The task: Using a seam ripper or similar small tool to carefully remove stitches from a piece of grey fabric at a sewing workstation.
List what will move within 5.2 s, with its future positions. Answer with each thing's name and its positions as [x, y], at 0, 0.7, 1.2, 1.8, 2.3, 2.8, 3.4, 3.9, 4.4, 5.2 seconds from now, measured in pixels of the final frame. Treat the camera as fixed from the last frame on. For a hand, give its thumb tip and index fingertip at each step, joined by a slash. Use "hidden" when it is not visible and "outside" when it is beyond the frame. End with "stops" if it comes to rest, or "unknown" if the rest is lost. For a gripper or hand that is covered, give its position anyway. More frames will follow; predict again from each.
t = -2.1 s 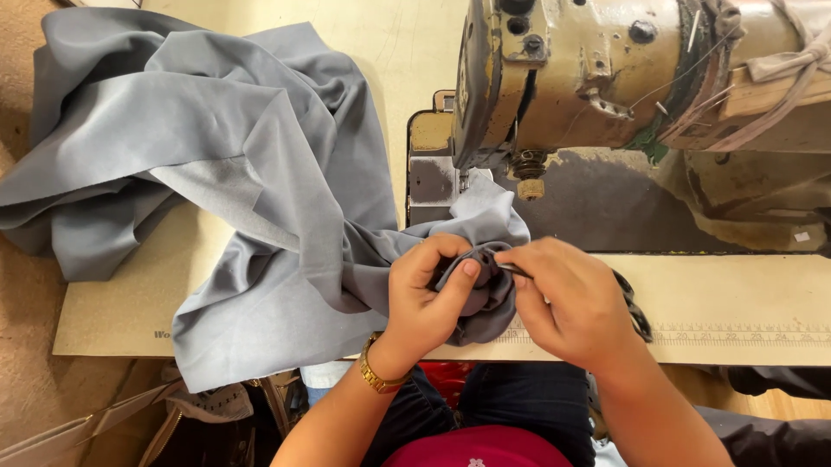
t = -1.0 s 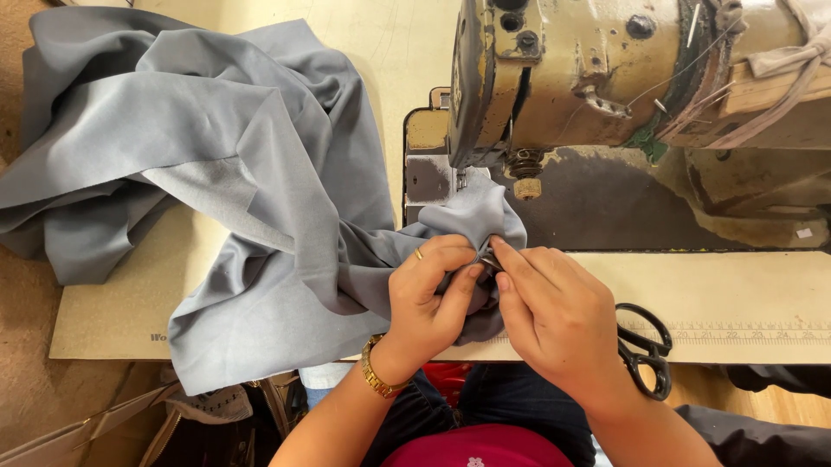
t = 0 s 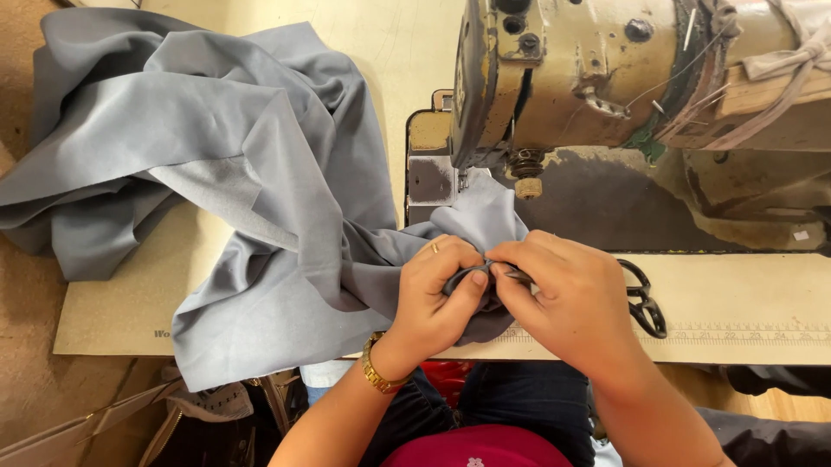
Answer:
black-handled scissors: [584, 287] [596, 297] [608, 318] [614, 325] [610, 289] [609, 286] [608, 341] [610, 340] [618, 307] [671, 251]
left hand: [480, 268]/[477, 279] [463, 256]/[469, 267] [472, 256]/[477, 262] [477, 259]/[481, 262] [465, 251]/[474, 257] [469, 264]/[458, 247] [460, 271]/[468, 261] [459, 274]/[472, 261] [460, 250]/[463, 249] [466, 225]/[462, 238]
right hand: [507, 262]/[493, 261] [521, 269]/[509, 230] [508, 273]/[491, 263] [502, 276]/[496, 261] [507, 261]/[503, 233] [513, 244]/[515, 238] [504, 283]/[485, 247] [506, 280]/[487, 246] [508, 258]/[507, 243] [496, 245]/[501, 245]

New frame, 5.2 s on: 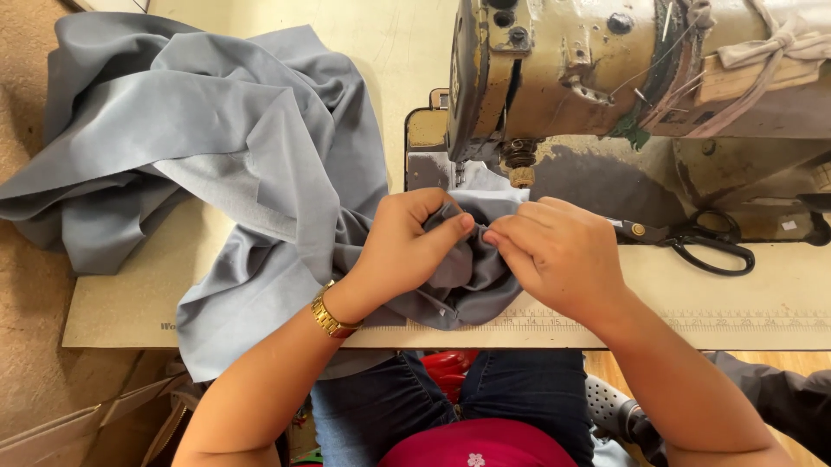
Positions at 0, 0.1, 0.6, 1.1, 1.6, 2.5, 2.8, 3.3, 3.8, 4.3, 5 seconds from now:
black-handled scissors: [662, 237] [662, 237] [662, 237] [662, 237] [662, 237] [662, 237] [662, 237] [662, 237] [662, 237] [662, 233] [597, 297]
left hand: [463, 213]/[459, 226] [455, 207]/[451, 220] [445, 283]/[463, 279] [481, 286]/[444, 273] [449, 261]/[458, 255] [452, 251]/[455, 251] [445, 244]/[458, 248] [472, 250]/[464, 253] [475, 248]/[465, 259] [462, 233]/[460, 247] [470, 237]/[467, 250]
right hand: [492, 231]/[497, 231] [495, 229]/[499, 231] [522, 208]/[524, 205] [490, 257]/[485, 248] [486, 247]/[477, 243] [492, 225]/[483, 230] [471, 248]/[476, 243] [487, 236]/[477, 243] [510, 219]/[493, 240] [593, 225]/[593, 214] [522, 263]/[488, 227]

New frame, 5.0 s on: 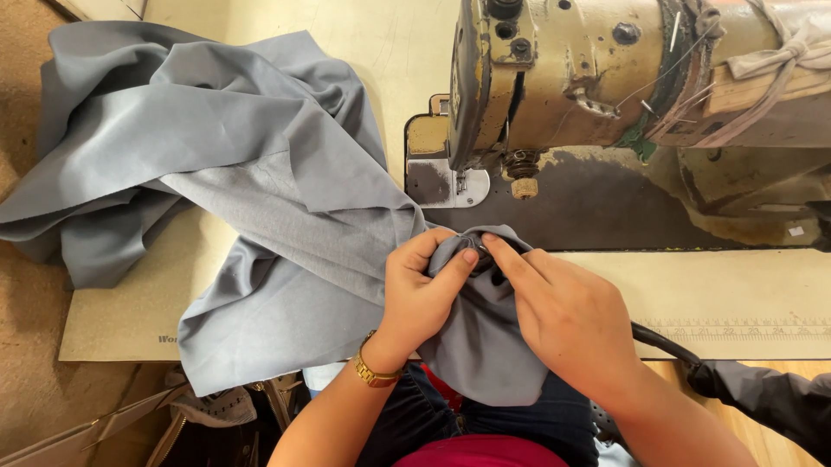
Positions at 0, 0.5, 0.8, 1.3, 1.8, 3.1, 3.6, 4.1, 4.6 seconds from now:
black-handled scissors: [604, 315] [596, 314] [604, 310] [611, 308] [588, 283] [593, 298] [597, 286] [602, 288] [593, 275]
left hand: [472, 249]/[469, 262] [473, 257]/[469, 265] [472, 258]/[461, 273] [462, 259]/[464, 264] [480, 264]/[472, 264] [465, 236]/[469, 237] [465, 236]/[466, 238] [461, 235]/[461, 236] [476, 250]/[479, 254]
right hand: [526, 275]/[490, 239] [522, 274]/[490, 242] [514, 264]/[493, 245] [515, 268]/[500, 251] [508, 266]/[511, 259] [521, 261]/[490, 236] [517, 259]/[487, 230] [515, 248]/[485, 227] [500, 251]/[498, 241]

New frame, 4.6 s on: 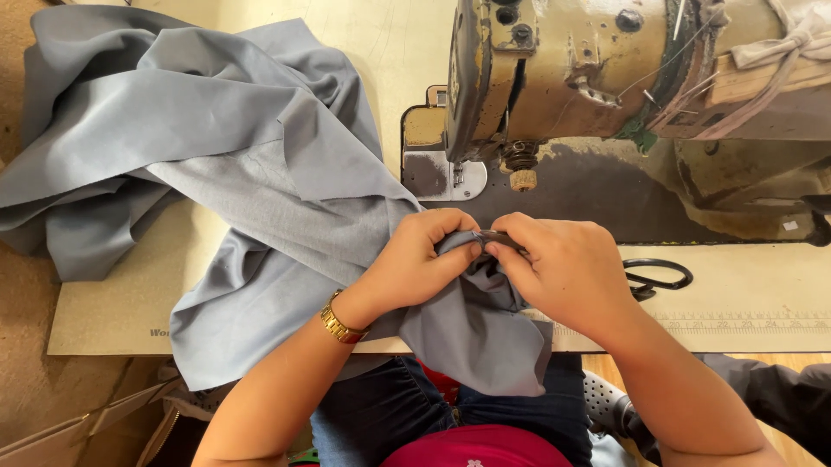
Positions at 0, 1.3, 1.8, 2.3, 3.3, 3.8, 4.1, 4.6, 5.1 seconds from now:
black-handled scissors: [595, 266] [585, 259] [598, 277] [613, 276] [596, 270] [594, 262] [587, 264] stops
left hand: [475, 241]/[479, 244] [484, 241]/[478, 245] [470, 229]/[472, 234] [473, 233]/[476, 233] [474, 243]/[480, 242] [473, 247]/[474, 250] [478, 237]/[480, 245] [485, 238]/[485, 246] [492, 243]/[482, 250]
right hand: [500, 241]/[498, 231] [503, 231]/[498, 228] [520, 248]/[489, 224] [521, 247]/[489, 227] [501, 253]/[494, 214] [511, 242]/[512, 237] [505, 243]/[499, 230] [506, 237]/[503, 235] [510, 238]/[501, 237]

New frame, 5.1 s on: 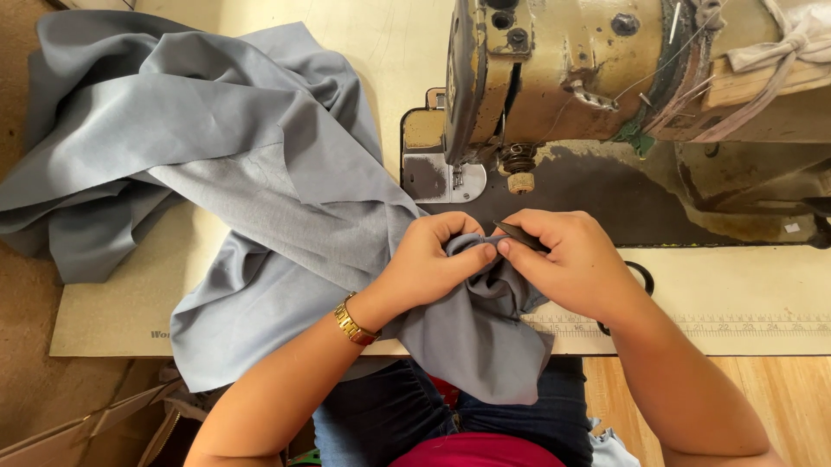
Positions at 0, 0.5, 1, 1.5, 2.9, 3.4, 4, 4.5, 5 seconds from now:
black-handled scissors: [578, 269] [578, 267] [597, 280] [596, 284] [604, 286] [598, 266] [605, 262] [607, 256] [598, 290]
left hand: [490, 246]/[480, 253] [483, 243]/[480, 250] [472, 228]/[470, 235] [471, 227]/[469, 230] [471, 231]/[472, 235] [482, 244]/[482, 249] [483, 244]/[481, 245] [477, 233]/[475, 241] [472, 228]/[471, 237]
right hand: [507, 242]/[498, 241] [504, 245]/[498, 233] [517, 243]/[495, 221] [518, 248]/[491, 224] [517, 244]/[497, 226] [503, 237]/[507, 234] [512, 231]/[513, 230] [519, 224]/[514, 208] [522, 253]/[492, 228]

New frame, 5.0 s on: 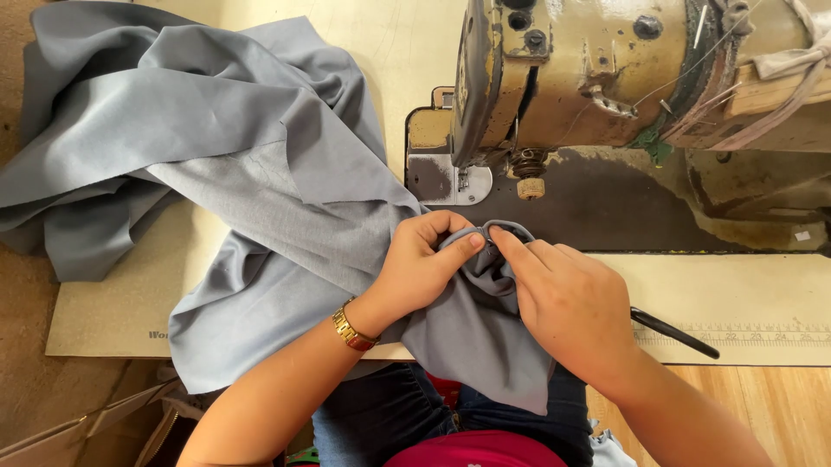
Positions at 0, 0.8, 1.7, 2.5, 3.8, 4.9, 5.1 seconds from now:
black-handled scissors: [608, 301] [606, 308] [605, 283] [613, 307] [619, 288] [618, 304] [615, 302]
left hand: [477, 234]/[477, 243] [478, 240]/[472, 249] [493, 254]/[487, 263] [473, 234]/[472, 244] [486, 250]/[484, 255] stops
right hand: [530, 260]/[499, 235] [514, 257]/[496, 232] [512, 246]/[516, 244] [524, 260]/[502, 239] [513, 259]/[504, 221] [530, 261]/[510, 245] [526, 261]/[508, 246]

